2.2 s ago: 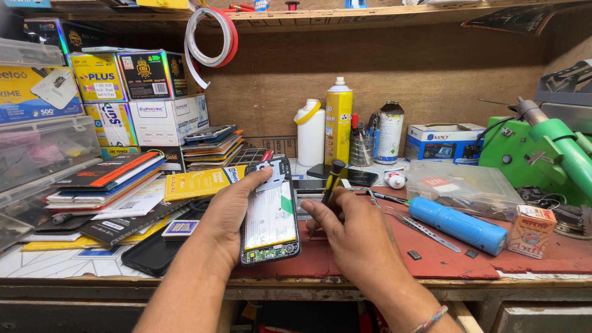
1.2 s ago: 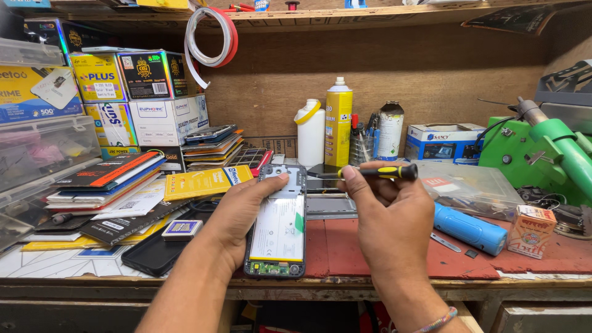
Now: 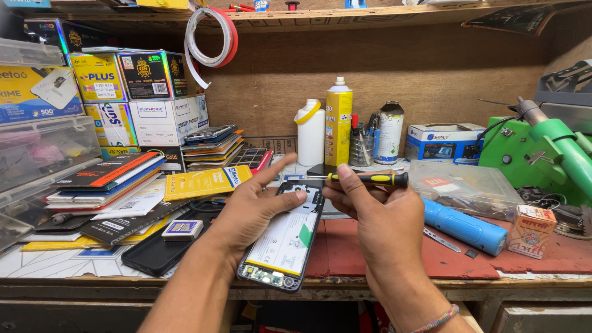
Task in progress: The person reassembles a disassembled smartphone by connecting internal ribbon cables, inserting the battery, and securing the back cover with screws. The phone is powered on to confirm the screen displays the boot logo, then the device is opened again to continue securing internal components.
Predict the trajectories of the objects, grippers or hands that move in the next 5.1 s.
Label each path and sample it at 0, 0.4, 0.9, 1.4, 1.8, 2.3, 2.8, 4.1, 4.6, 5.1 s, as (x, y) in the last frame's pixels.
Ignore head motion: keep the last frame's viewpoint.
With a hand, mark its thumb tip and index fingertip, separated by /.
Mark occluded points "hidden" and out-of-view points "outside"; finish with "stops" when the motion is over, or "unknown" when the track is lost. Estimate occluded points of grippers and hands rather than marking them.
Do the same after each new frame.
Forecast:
opened smartphone with exposed battery: (284, 237) (283, 234) (284, 238) (286, 242) (287, 243) (288, 245) (288, 247) (288, 251) stops
yellow and black screwdriver: (359, 179) (354, 182) (357, 179) (362, 175) (364, 173) (365, 172) (363, 173) (352, 166) (345, 168) (346, 168)
left hand: (305, 195)/(296, 159) (301, 188)/(304, 185) (303, 190)/(307, 187) (306, 195)/(310, 190) (309, 199)/(313, 188) (312, 208)/(306, 174) (312, 209)/(311, 182) (315, 215)/(314, 187) stops
right hand: (344, 170)/(343, 170) (339, 173)/(339, 173) (342, 172)/(344, 175) (344, 169)/(350, 173) (346, 173)/(366, 159) (346, 171)/(366, 162) (342, 175)/(363, 164) (346, 158)/(376, 114) (336, 162)/(356, 123) (333, 161)/(356, 133)

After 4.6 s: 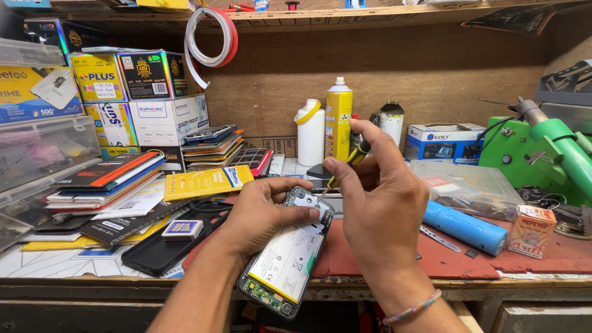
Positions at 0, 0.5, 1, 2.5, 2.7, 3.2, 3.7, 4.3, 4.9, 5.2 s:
opened smartphone with exposed battery: (288, 253) (288, 253) (288, 252) (291, 254) (289, 254) (289, 254) (289, 255) (288, 256) (287, 256) (274, 236)
yellow and black screwdriver: (345, 167) (346, 168) (355, 168) (343, 167) (345, 167) (346, 167) (348, 168) (347, 170) (347, 169) (379, 170)
left hand: (316, 218)/(314, 189) (316, 217)/(314, 188) (315, 215)/(315, 187) (318, 218)/(317, 188) (317, 218)/(317, 189) (318, 218)/(316, 189) (318, 219)/(316, 190) (317, 220)/(315, 192) (316, 219)/(314, 193) (286, 193)/(287, 174)
right hand: (336, 162)/(355, 122) (333, 161)/(356, 132) (342, 165)/(370, 125) (332, 165)/(356, 120) (332, 168)/(363, 118) (341, 163)/(363, 118) (338, 164)/(361, 124) (340, 165)/(362, 120) (335, 170)/(357, 130) (374, 166)/(411, 130)

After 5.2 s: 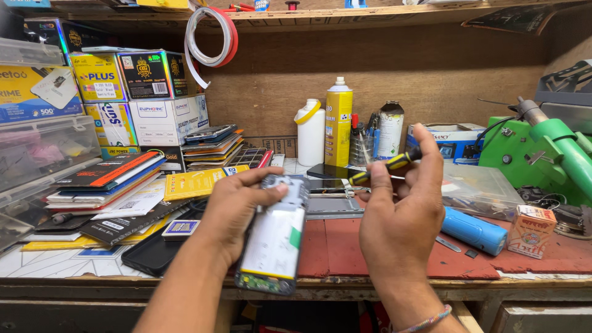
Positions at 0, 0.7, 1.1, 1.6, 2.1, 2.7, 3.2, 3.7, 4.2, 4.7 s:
opened smartphone with exposed battery: (275, 235) (269, 238) (277, 245) (279, 246) (280, 248) (281, 248) (281, 250) stops
yellow and black screwdriver: (379, 169) (349, 196) (371, 187) (372, 188) (369, 189) (369, 188) (370, 179) (356, 179) (344, 182) (344, 183)
left hand: (286, 192)/(287, 173) (282, 196)/(280, 178) (299, 201)/(295, 184) (307, 207)/(300, 184) (310, 209)/(300, 185) (311, 209)/(301, 184) (311, 210)/(302, 185) (311, 213)/(303, 189) (309, 215)/(303, 194) (309, 216)/(302, 196)
right hand: (374, 165)/(412, 129) (351, 186)/(373, 150) (384, 174)/(408, 157) (384, 177)/(408, 161) (382, 179)/(405, 160) (382, 180)/(404, 162) (370, 171)/(402, 138) (352, 173)/(377, 128) (336, 179)/(358, 133) (332, 176)/(359, 135)

